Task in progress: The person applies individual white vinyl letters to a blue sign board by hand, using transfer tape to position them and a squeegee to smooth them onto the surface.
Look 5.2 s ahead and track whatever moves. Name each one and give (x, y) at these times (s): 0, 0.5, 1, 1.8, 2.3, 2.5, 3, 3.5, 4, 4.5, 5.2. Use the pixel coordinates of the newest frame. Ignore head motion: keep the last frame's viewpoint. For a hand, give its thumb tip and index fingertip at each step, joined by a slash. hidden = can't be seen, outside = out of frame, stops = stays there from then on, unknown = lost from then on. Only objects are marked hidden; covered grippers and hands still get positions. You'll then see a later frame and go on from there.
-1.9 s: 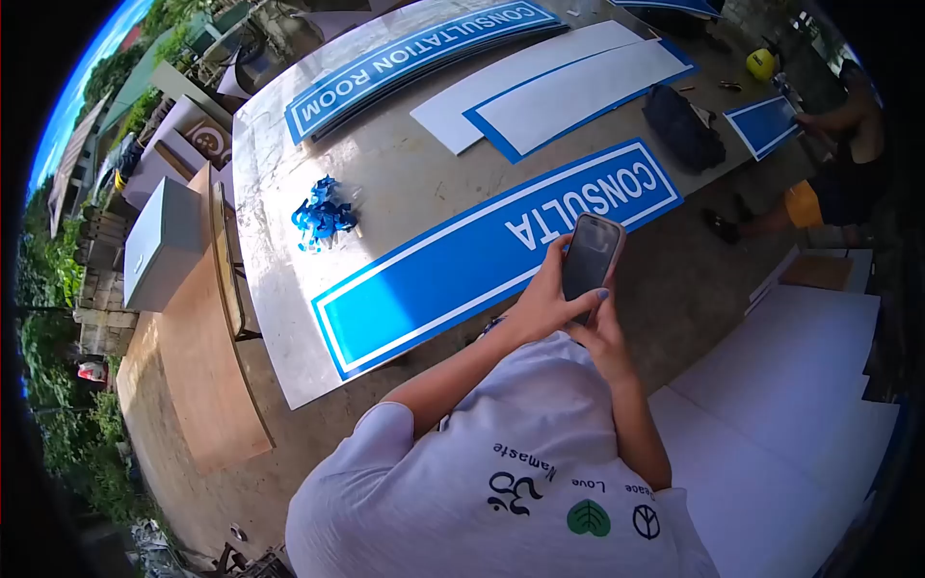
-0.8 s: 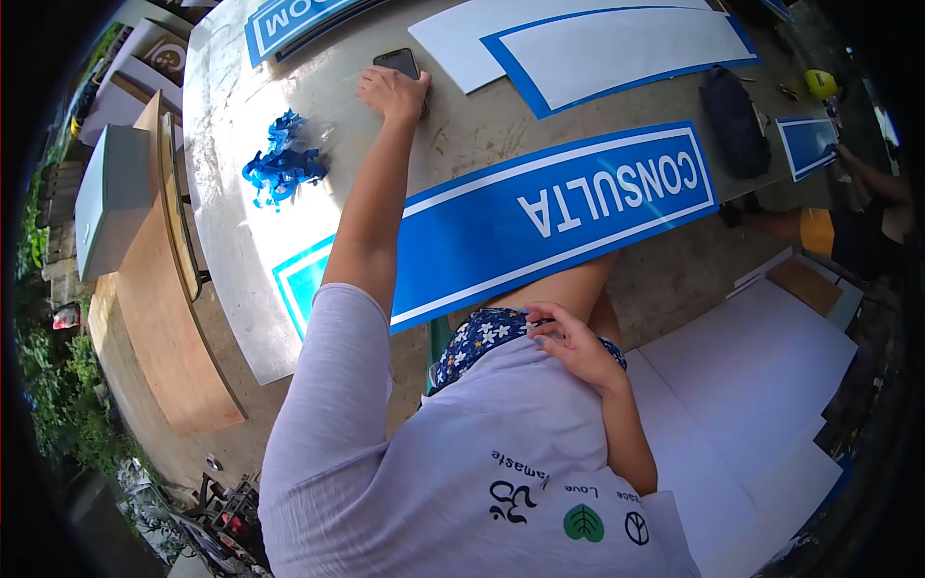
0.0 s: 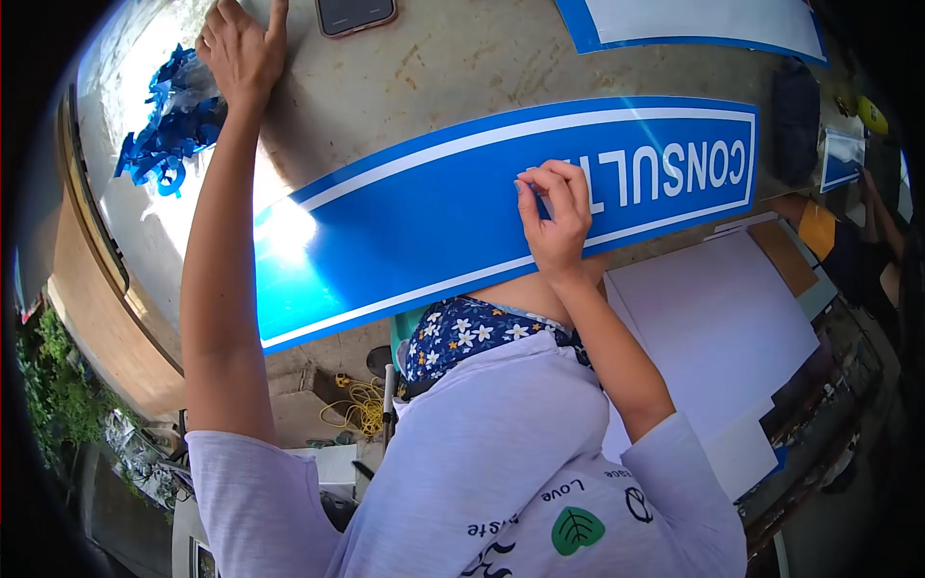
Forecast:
right hand: (520, 182)/(527, 174) (514, 187)/(517, 177) (515, 189)/(517, 178) (514, 181)/(513, 167) (513, 188)/(516, 178) (511, 188)/(514, 177) (513, 185)/(514, 172) (513, 178)/(515, 166) (502, 177)/(516, 167) (503, 173)/(517, 168) (528, 215)/(535, 215)

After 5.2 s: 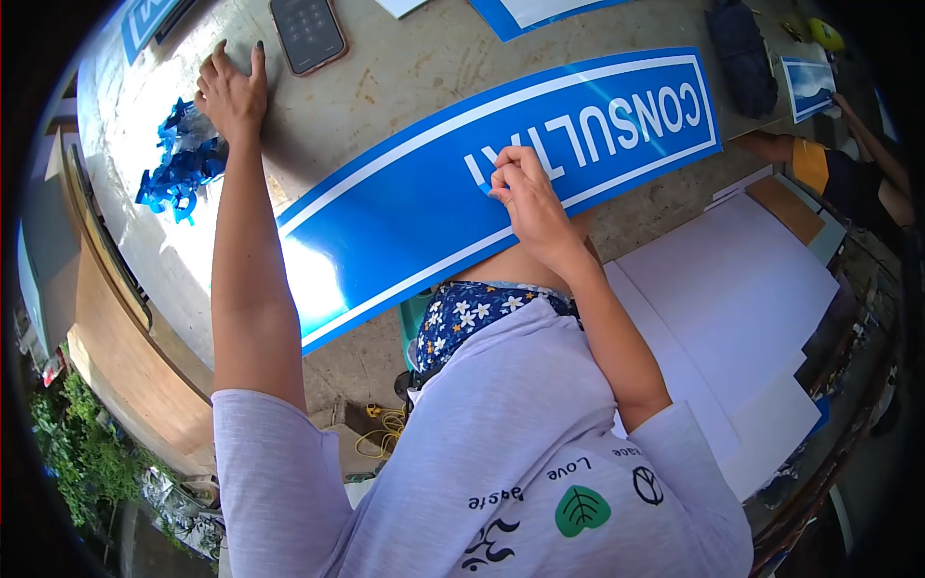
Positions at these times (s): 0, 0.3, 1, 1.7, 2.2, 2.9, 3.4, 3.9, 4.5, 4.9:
blue vinyl T cutout: (487, 188) (500, 208) (501, 210) (494, 205) (493, 202) (493, 201) (464, 202) (491, 203) (526, 256) (245, 170)
left hand: (261, 46)/(220, 41) (257, 47)/(224, 44) (256, 47)/(228, 47) (257, 46)/(226, 45) (250, 49)/(222, 53) (250, 49)/(222, 53) (251, 47)/(223, 52) (246, 56)/(220, 43) (508, 248)/(492, 230) (221, 188)/(222, 186)
right hand: (494, 189)/(499, 187) (515, 210)/(514, 214) (512, 219)/(509, 210) (511, 214)/(511, 209) (504, 219)/(508, 221) (496, 210)/(500, 212) (485, 205)/(480, 199) (550, 222)/(514, 206) (570, 284)/(533, 265) (558, 315)/(522, 277)

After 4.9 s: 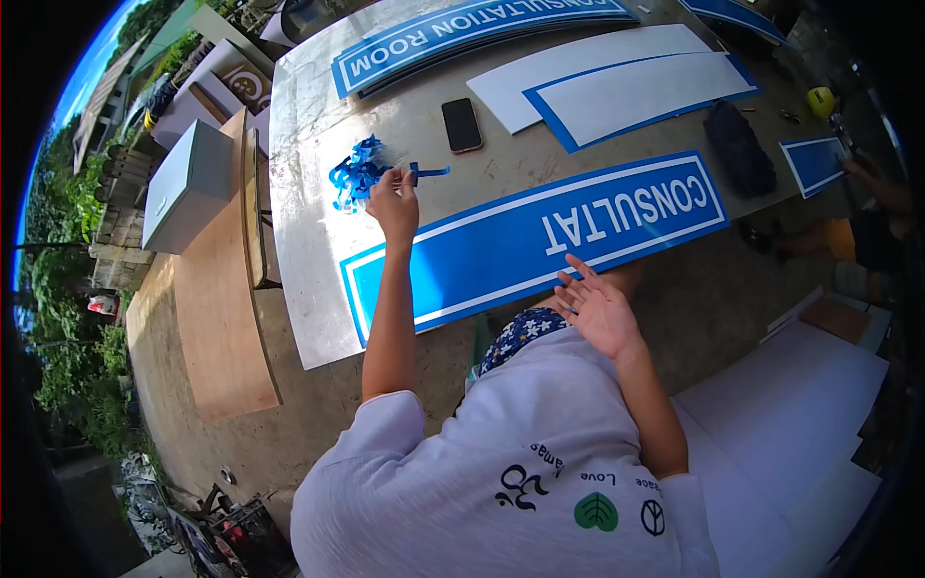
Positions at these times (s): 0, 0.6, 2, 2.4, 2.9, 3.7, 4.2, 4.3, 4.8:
left hand: (410, 173)/(408, 176) (356, 174)/(337, 179) (461, 146)/(443, 132) (463, 144)/(442, 126) stops
right hand: (589, 273)/(568, 260) (590, 271)/(571, 265) (563, 251)/(562, 243) (535, 228)/(535, 222) (536, 232)/(534, 225) stops

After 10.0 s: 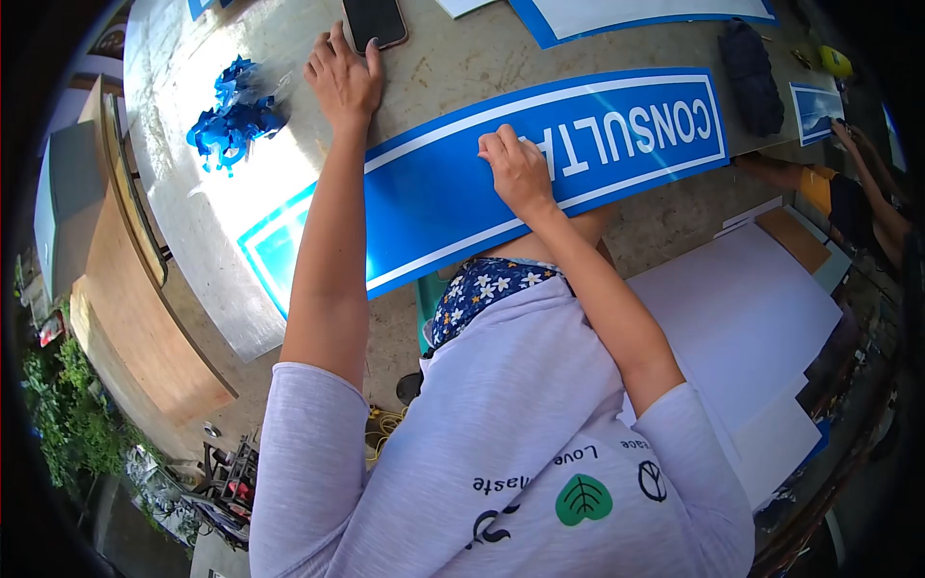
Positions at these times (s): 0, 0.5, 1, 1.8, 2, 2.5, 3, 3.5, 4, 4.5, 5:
blue vinyl I strip: (481, 155) (507, 192) (549, 170) (536, 219) (516, 221) (209, 134) hidden hidden hidden hidden hidden
left hand: (377, 39)/(340, 21) (366, 42)/(334, 22) (489, 130)/(486, 126) (524, 217)/(521, 219) (509, 214)/(510, 216) (201, 136)/(201, 139) (219, 138)/(213, 136) (249, 166)/(211, 163) (348, 49)/(316, 27) (353, 48)/(315, 24) unknown
right hand: (480, 151)/(488, 151) (511, 192)/(513, 196) (551, 175)/(545, 176) (552, 219)/(542, 209) (555, 221)/(553, 201) (566, 201)/(573, 186) (574, 201)/(575, 189) (578, 202)/(577, 192) (565, 219)/(565, 206) (464, 171)/(464, 158) (466, 167)/(463, 157)

